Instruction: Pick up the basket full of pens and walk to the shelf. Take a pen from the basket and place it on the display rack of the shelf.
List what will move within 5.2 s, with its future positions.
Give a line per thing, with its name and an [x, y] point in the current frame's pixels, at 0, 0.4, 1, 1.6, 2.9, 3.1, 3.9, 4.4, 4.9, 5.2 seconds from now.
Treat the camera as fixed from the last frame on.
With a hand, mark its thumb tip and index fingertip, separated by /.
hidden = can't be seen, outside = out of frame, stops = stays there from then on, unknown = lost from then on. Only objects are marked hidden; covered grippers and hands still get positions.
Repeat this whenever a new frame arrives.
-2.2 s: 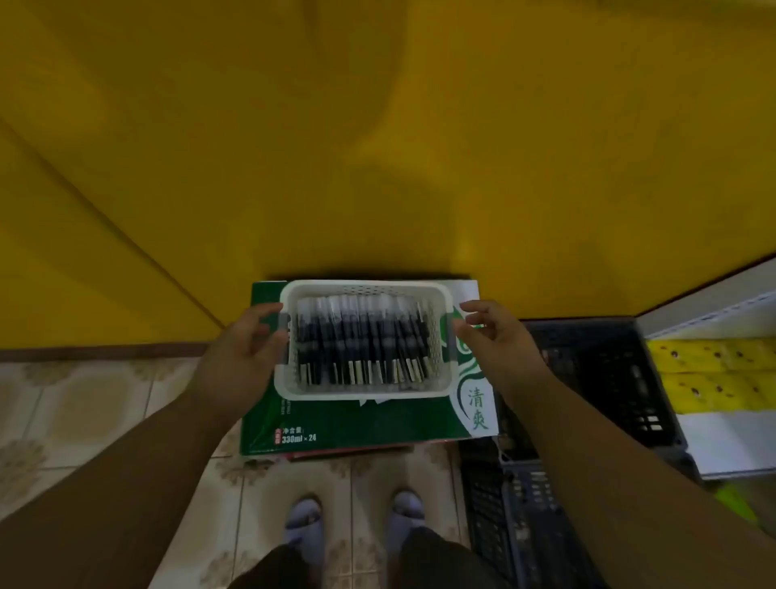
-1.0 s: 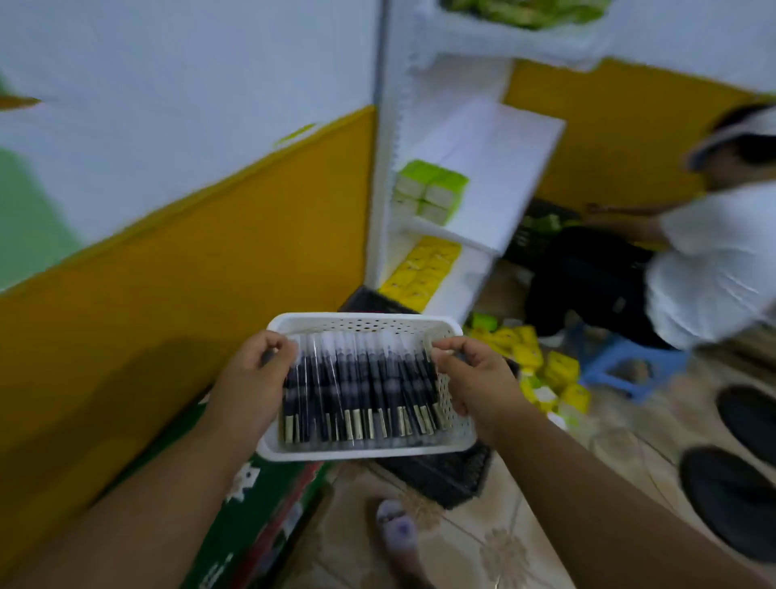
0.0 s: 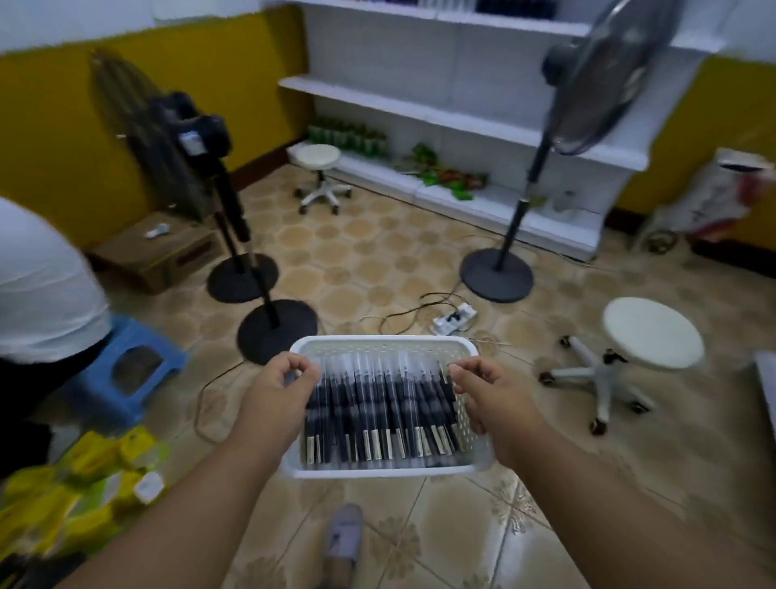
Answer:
white plastic pen basket: [383, 407] [465, 289] [573, 215] [657, 189] outside outside [745, 286] [685, 335] [679, 338] [678, 340]
left hand: [313, 365]/[313, 377] [426, 234]/[423, 243] [552, 166]/[550, 172] [657, 140]/[652, 145] outside outside [755, 248]/[752, 248] [693, 304]/[691, 303] [684, 307]/[681, 305] [686, 319]/[676, 317]
right hand: [453, 371]/[450, 377] [530, 271]/[526, 278] [632, 198]/[629, 199] [711, 179]/[706, 180] outside outside outside [717, 333]/[719, 337] [711, 334]/[711, 338] [695, 327]/[699, 330]

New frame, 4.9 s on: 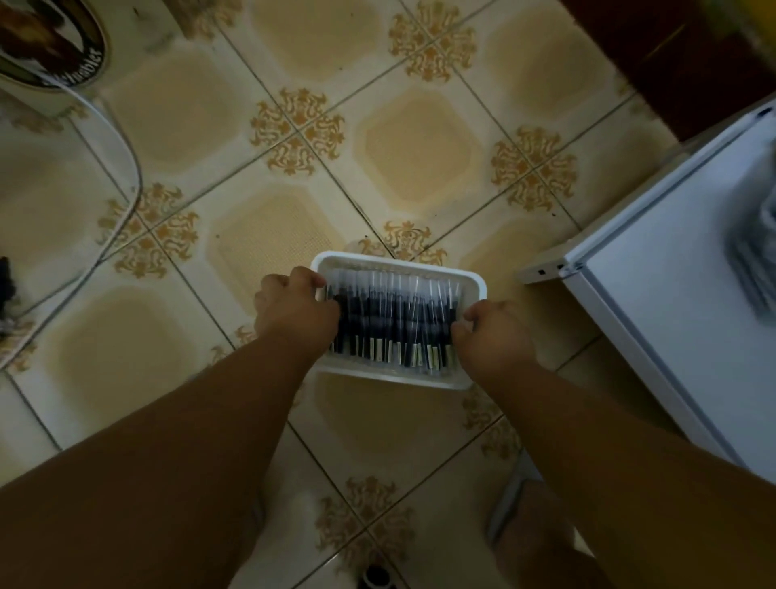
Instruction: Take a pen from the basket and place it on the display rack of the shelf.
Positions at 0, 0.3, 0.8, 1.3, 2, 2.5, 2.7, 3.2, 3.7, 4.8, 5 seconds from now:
bunch of black pens: hidden hidden [357, 298] [367, 291] outside hidden hidden hidden hidden hidden hidden
left hand: [333, 301]/[321, 286] [370, 331]/[346, 317] [392, 316]/[329, 298] [370, 310]/[355, 301] outside unknown
right hand: [453, 320]/[458, 322] [404, 320]/[420, 327] [430, 299]/[438, 311] [433, 301]/[444, 313] unknown

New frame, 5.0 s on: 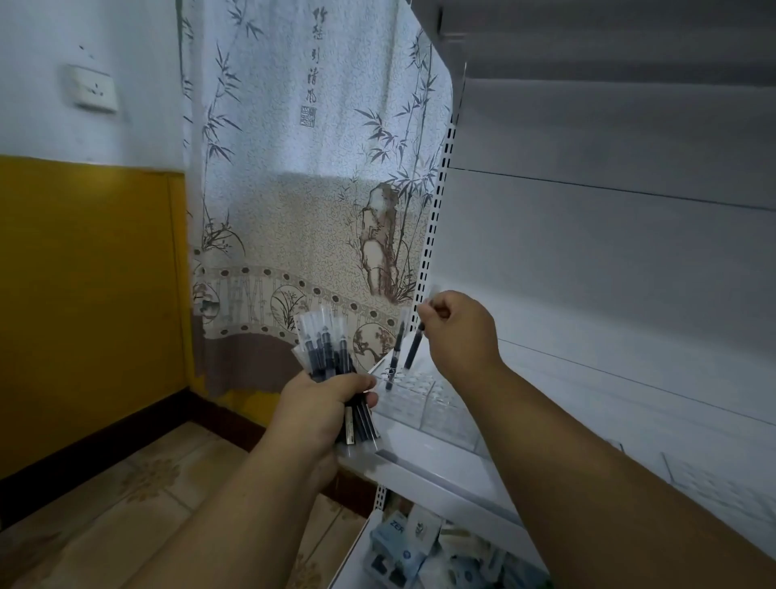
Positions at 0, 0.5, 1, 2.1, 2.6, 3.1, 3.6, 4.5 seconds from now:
bunch of black pens: [336, 376] [354, 379] [370, 388] [361, 393] [373, 392] [372, 398] [366, 392] [386, 397]
black pen with clear cap: hidden hidden [382, 370] [419, 357] [421, 354] stops
black pen with clear cap: hidden hidden hidden hidden [392, 384] [449, 332] [435, 355] [439, 355]
left hand: [370, 379]/[366, 375] [383, 379]/[380, 376] [400, 385]/[401, 379] [389, 388]/[387, 381] [401, 383]/[403, 377] [398, 389]/[396, 380] [394, 388]/[394, 375] [415, 395]/[419, 389]
right hand: [423, 306]/[424, 322] [407, 316]/[429, 338] [380, 341]/[379, 355] [426, 323]/[429, 336] [391, 337]/[400, 362] [465, 288]/[469, 307] [430, 332]/[456, 350] [508, 284]/[497, 303]

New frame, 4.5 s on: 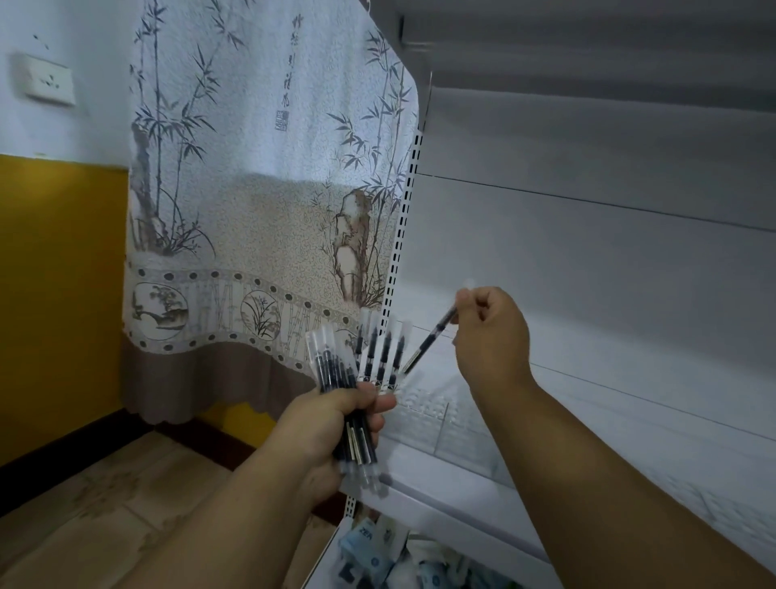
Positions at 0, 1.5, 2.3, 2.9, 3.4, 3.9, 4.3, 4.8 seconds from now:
bunch of black pens: [343, 401] [372, 410] [346, 404] [350, 405] [380, 402] [362, 404] [367, 405] [387, 412]
black pen with clear cap: [434, 334] hidden [412, 363] stops
black pen with clear cap: hidden [392, 385] [424, 343] [419, 368] [422, 369] stops
black pen with clear cap: hidden hidden hidden hidden [393, 386] [456, 344] [450, 355] [436, 379]
left hand: [373, 398]/[377, 392] [397, 396]/[404, 394] [374, 396]/[381, 397] [381, 396]/[390, 402] [407, 392]/[420, 389] [396, 391]/[402, 397] [396, 379]/[389, 396] [417, 390]/[413, 401]
right hand: [466, 288]/[456, 306] [397, 354]/[399, 363] [445, 304]/[445, 311] [433, 335]/[435, 344] [391, 354]/[393, 371] [481, 293]/[477, 309] [470, 306]/[467, 318] [426, 340]/[442, 351]

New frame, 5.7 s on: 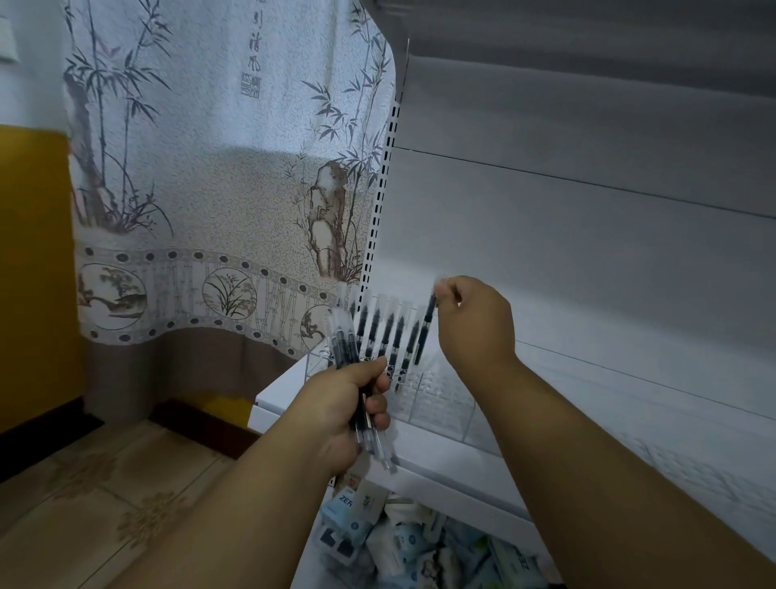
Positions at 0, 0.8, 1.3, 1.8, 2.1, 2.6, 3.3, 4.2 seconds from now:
bunch of black pens: [358, 383] [336, 358] [321, 360] [329, 366] [351, 365] [350, 370] [377, 376] [391, 385]
black pen with clear cap: [426, 325] [434, 348] stops
black pen with clear cap: hidden hidden [363, 380] [428, 324] [462, 330] [459, 335] [437, 355] [441, 352]
left hand: [387, 365]/[381, 373] [356, 338]/[358, 345] [342, 333]/[354, 338] [355, 339]/[359, 347] [372, 340]/[370, 347] [374, 346]/[374, 352] [387, 328]/[391, 354] [407, 340]/[409, 371]
right hand: [447, 275]/[445, 311] [397, 348]/[405, 372] [387, 380]/[392, 394] [485, 327]/[478, 324] [510, 305]/[507, 301] [492, 291]/[490, 293] [451, 309]/[447, 304] [491, 286]/[497, 268]

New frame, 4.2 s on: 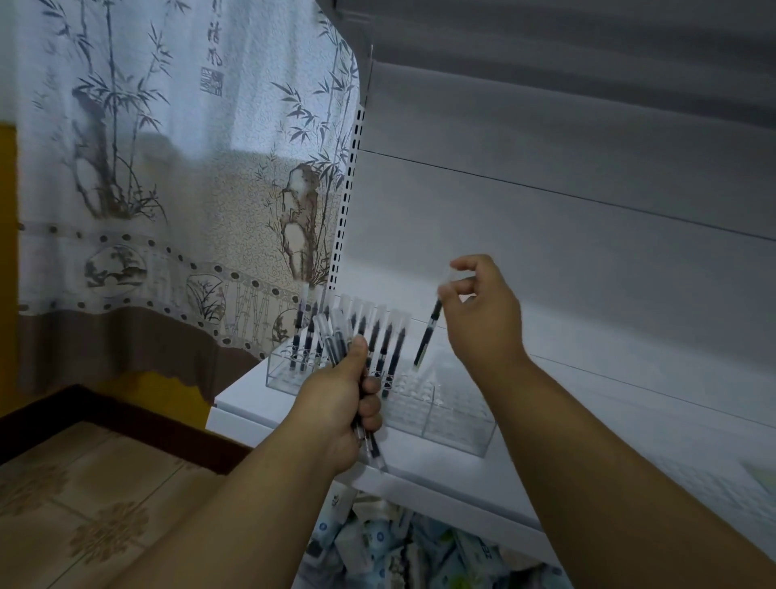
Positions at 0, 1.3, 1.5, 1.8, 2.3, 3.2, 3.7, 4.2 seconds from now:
bunch of black pens: [349, 383] [362, 387] [364, 386] [372, 386] [362, 394] [362, 388] [387, 392] [373, 384]
black pen with clear cap: [429, 330] [407, 353] [407, 356] [414, 353] stops
black pen with clear cap: hidden hidden hidden [383, 357] [430, 330] [426, 354] stops
black pen with clear cap: hidden hidden hidden hidden hidden hidden [397, 393] [414, 351]
left hand: [366, 338]/[367, 368] [377, 340]/[379, 369] [385, 358]/[383, 370] [406, 353]/[401, 377] [388, 359]/[400, 376] [386, 356]/[396, 366] [422, 374]/[439, 380] [406, 359]/[431, 381]
right hand: [446, 285]/[451, 268] [424, 321]/[422, 306] [420, 330]/[419, 321] [390, 317]/[388, 318] [467, 275]/[477, 279] [436, 312]/[443, 318] [406, 304]/[401, 323] [442, 286]/[447, 289]

